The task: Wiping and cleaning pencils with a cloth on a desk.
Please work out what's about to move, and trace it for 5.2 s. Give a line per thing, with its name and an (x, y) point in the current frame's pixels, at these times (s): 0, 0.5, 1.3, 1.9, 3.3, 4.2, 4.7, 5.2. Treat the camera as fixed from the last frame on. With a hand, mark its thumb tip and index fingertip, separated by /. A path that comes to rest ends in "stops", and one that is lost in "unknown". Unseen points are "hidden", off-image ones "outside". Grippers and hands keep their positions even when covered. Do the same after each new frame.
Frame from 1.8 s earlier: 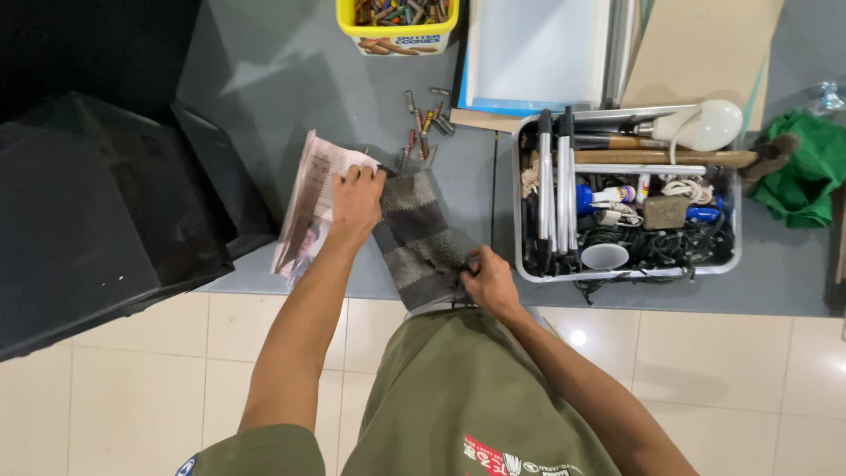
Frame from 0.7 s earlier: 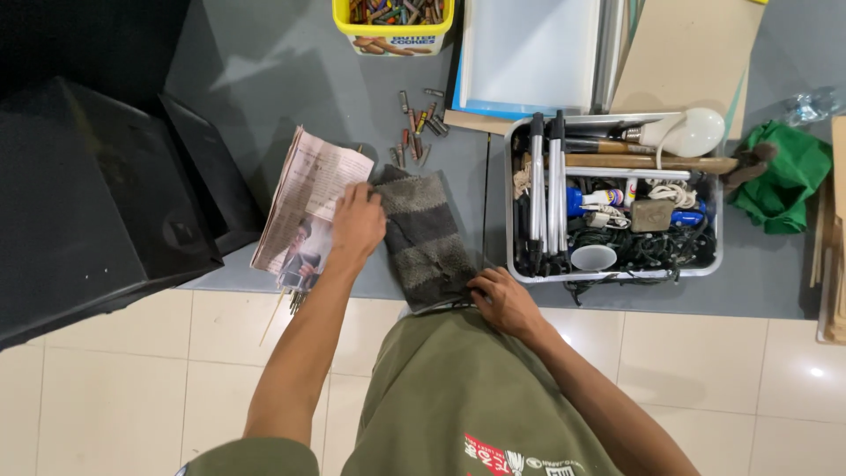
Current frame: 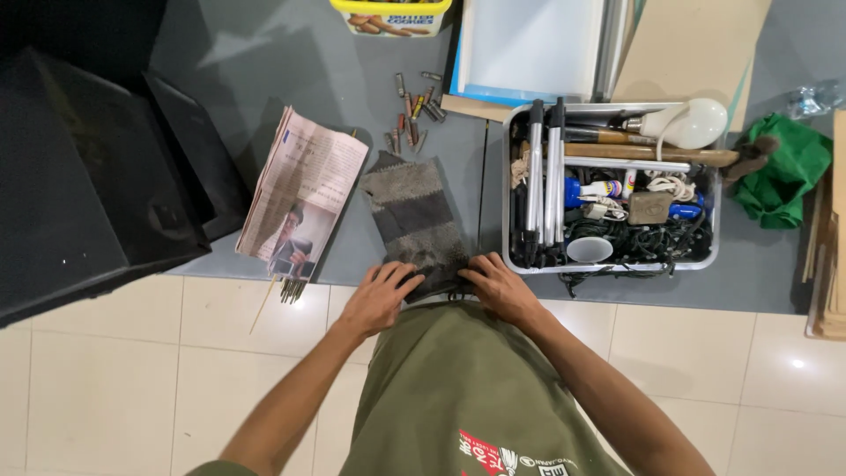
gray striped cloth: (415, 226) (416, 225) (418, 229) (419, 234) (435, 257) (431, 256) (434, 265) (436, 260)
left hand: (392, 300)/(421, 277) (408, 307)/(418, 287) (390, 258)/(384, 254) (390, 260)/(383, 258) (406, 289)/(403, 271) (400, 298)/(408, 272) (402, 266)/(395, 246) (415, 251)/(395, 237)
right hand: (477, 291)/(462, 271) (482, 289)/(464, 275) (455, 258)/(464, 233) (453, 255)/(467, 239) (477, 285)/(478, 257) (467, 290)/(454, 261) (470, 271)/(472, 249) (458, 267)/(468, 244)

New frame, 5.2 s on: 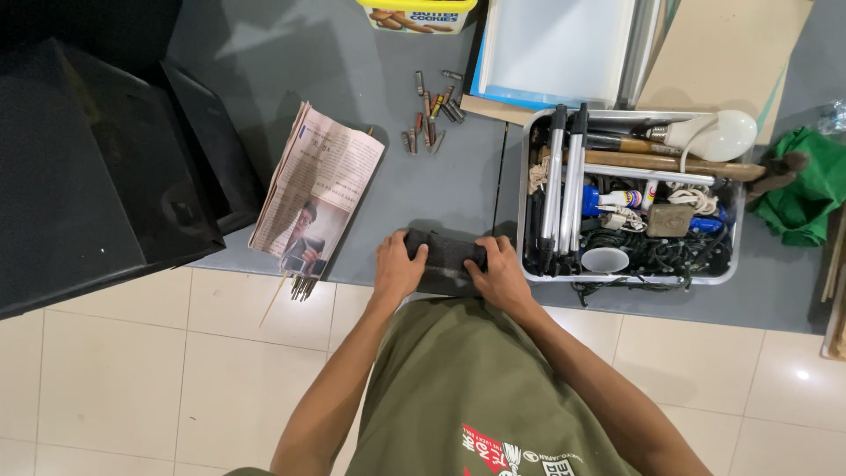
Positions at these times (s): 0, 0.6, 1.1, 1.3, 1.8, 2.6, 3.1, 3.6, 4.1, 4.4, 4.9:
gray striped cloth: (446, 257) (444, 258) (446, 244) (441, 253) (445, 231) (468, 246) (459, 228) (456, 216) (457, 212) (456, 215) (472, 222)
small bunch of worn crayons: (408, 140) (408, 140) (408, 140) (408, 140) (408, 140) (370, 125) (365, 118) (341, 11) outside hidden hidden
worn gray crayon: (419, 82) (419, 82) (419, 82) (419, 82) (419, 82) (419, 82) (419, 82) (419, 82) (419, 82) (419, 82) (376, 72)
left hand: (425, 247)/(406, 232) (416, 281)/(433, 245) (421, 255)/(424, 235) (434, 259)/(433, 251) (452, 242)/(434, 236) (374, 141)/(364, 133) (379, 138)/(365, 129) (361, 19)/(356, 22) outside outside (393, 107)/(369, 96)
right hand: (468, 264)/(479, 241) (470, 280)/(453, 253) (465, 247)/(462, 220) (465, 251)/(458, 219) (463, 244)/(474, 207) (476, 240)/(456, 221) (467, 229)/(462, 221) (462, 217)/(457, 211) (463, 212)/(458, 207) (462, 214)/(457, 207) (480, 224)/(472, 215)

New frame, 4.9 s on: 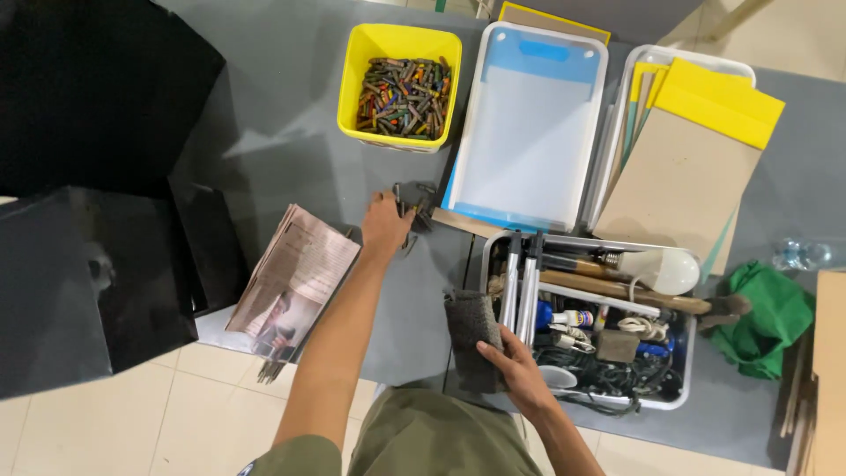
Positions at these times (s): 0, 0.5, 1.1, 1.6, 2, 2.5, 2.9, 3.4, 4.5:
gray striped cloth: (475, 340) (482, 340) (435, 306) (431, 304) (439, 302) stops
worn gray crayon: (398, 196) (400, 199) (371, 171) (333, 72) hidden hidden hidden hidden hidden
worn red crayon: hidden hidden hidden (367, 214) (367, 214) (367, 214) (372, 213) (376, 212) (321, 90)
left hand: (412, 212)/(391, 200) (405, 211)/(396, 205) (389, 170)/(385, 169) (347, 79)/(344, 72) (362, 113)/(355, 111) (363, 141)/(352, 117) (394, 234)/(373, 212) (393, 234)/(384, 219) (336, 88)/(338, 88)
right hand: (482, 345)/(475, 330) (490, 343)/(485, 328) (440, 308)/(439, 296) (436, 308)/(435, 295) (443, 305)/(442, 292) stops

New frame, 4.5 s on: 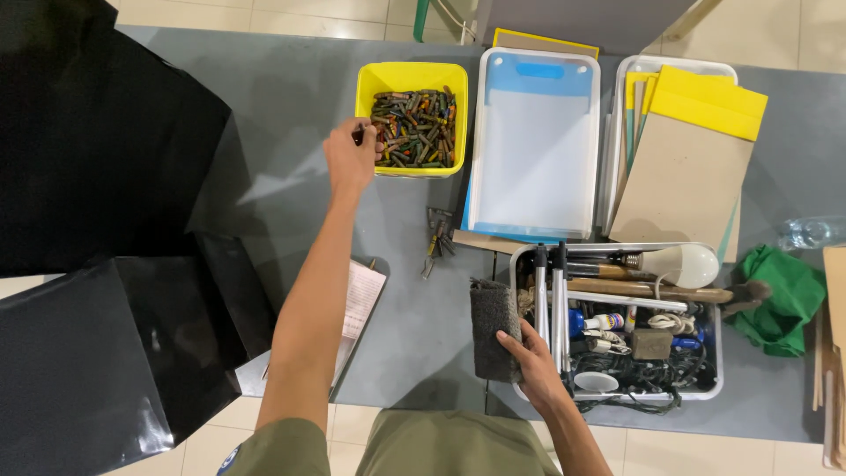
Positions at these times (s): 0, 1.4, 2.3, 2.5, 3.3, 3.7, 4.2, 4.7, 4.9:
worn dark crayon: (442, 213) (442, 213) (441, 224) (437, 217) (395, 129) hidden hidden hidden hidden
left hand: (372, 126)/(372, 124) (421, 203)/(419, 195) (439, 228)/(438, 220) (437, 221)/(437, 213) (397, 135)/(392, 123) (428, 197)/(436, 188) (421, 217)/(423, 210) (403, 148)/(400, 136) (419, 185)/(418, 181)

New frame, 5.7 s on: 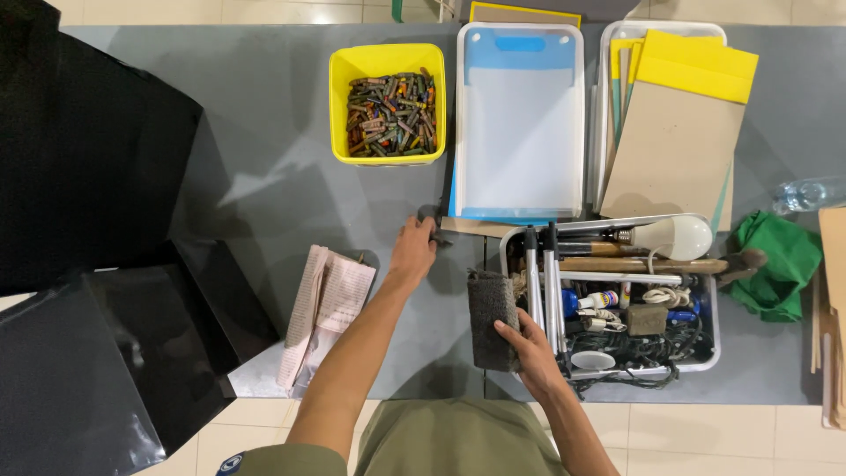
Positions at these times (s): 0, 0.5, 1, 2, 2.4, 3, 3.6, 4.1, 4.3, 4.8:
small bunch of worn crayons: (431, 231) (428, 225) (400, 156) (385, 111) hidden hidden hidden hidden hidden hidden
worn brown crayon: (416, 259) (416, 259) (416, 259) (416, 259) (416, 259) (416, 259) (412, 250) (400, 190) (387, 130) hidden
left hand: (433, 242)/(431, 230) (429, 237)/(426, 228) (411, 155)/(404, 150) (395, 116)/(389, 110) (437, 219)/(436, 189) (433, 195)/(411, 167) (423, 252)/(414, 243) (410, 186)/(405, 182) (400, 128)/(391, 112) (435, 244)/(435, 238)

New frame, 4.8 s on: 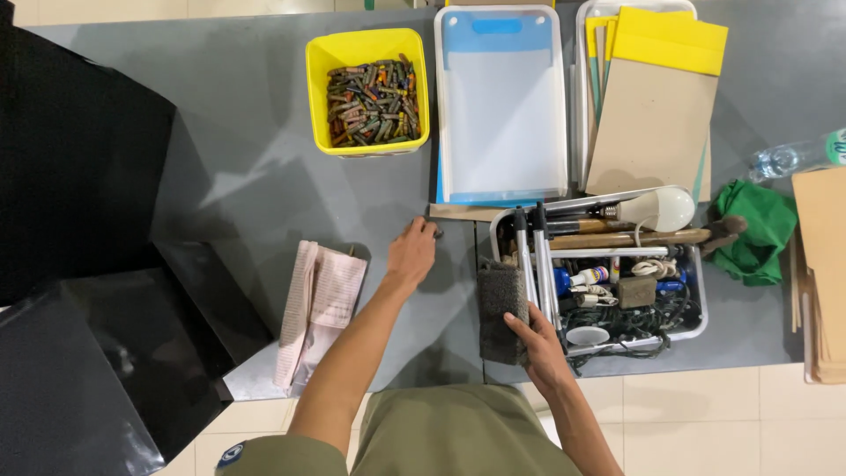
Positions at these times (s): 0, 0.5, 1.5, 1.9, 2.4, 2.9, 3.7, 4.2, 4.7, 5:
gray striped cloth: (502, 312) (501, 311) (502, 318) (494, 329) (504, 339) (608, 367) (631, 366) (623, 375) (617, 374) (592, 370)
folded newspaper wrapping thin sticks: (319, 309) (319, 309) (319, 309) (342, 331) (365, 321) (463, 342) (493, 352) (495, 354) (447, 335) (484, 345)
worn black crayon: (435, 233) (380, 117) hidden hidden hidden hidden hidden hidden hidden hidden
left hand: (432, 238)/(432, 232) (388, 114)/(384, 97) (445, 309)/(448, 302) (352, 311)/(313, 281) (378, 335)/(333, 301) (430, 337)/(389, 310) (460, 339)/(432, 323) (476, 342)/(434, 319) (428, 319)/(391, 300) (487, 324)/(459, 297)
right hand: (508, 316)/(502, 302) (507, 315)/(501, 300) (509, 322)/(505, 304) (500, 331)/(494, 319) (511, 343)/(505, 329) (619, 372)/(608, 352) (643, 371)/(630, 350) (633, 381)/(620, 358) (626, 381)/(615, 361) (602, 374)/(588, 355)

